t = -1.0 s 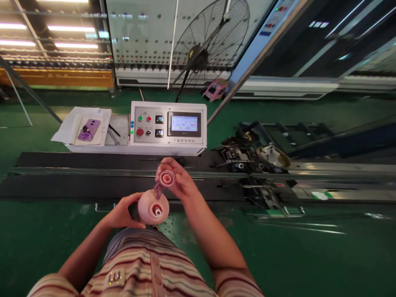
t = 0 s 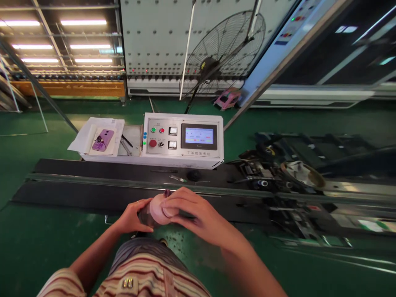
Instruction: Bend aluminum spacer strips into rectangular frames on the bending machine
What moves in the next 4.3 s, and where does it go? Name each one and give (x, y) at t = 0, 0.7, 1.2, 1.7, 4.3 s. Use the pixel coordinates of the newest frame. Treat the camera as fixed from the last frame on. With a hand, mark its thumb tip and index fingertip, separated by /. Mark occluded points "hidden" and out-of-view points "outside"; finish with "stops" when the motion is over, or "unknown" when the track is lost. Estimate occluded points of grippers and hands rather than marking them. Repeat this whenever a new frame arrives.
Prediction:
pink water bottle: (158, 210) (132, 134) (134, 113) hidden hidden
grey cloth rag: hidden hidden hidden outside (297, 168)
left hand: (153, 234)/(154, 200) (141, 152)/(130, 140) (145, 123)/(133, 113) unknown
right hand: (171, 220)/(163, 212) (203, 206)/(201, 196) (209, 237)/(205, 234) (254, 279)/(251, 272) outside

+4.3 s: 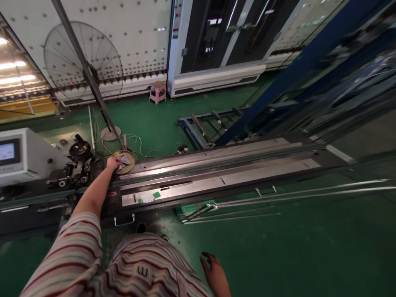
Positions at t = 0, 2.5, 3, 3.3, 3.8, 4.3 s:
grey cloth rag: (124, 160) (121, 166) (125, 162) (125, 159) (186, 195) (210, 229)
left hand: (122, 163)/(120, 162) (117, 171)/(132, 164) (126, 164)/(125, 158) (127, 159)/(125, 157) (182, 187)/(181, 184) (201, 208)/(216, 221)

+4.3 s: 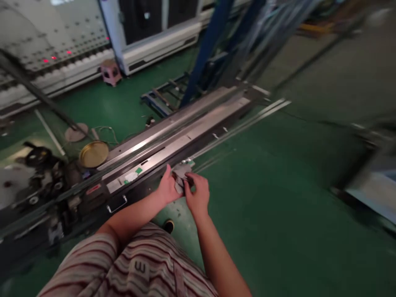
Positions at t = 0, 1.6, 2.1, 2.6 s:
grey cloth rag: (182, 177) (90, 146) (90, 150) (120, 140)
left hand: (171, 165)/(185, 169) (87, 138)/(86, 142) (88, 138)/(85, 142) (120, 132)/(119, 134)

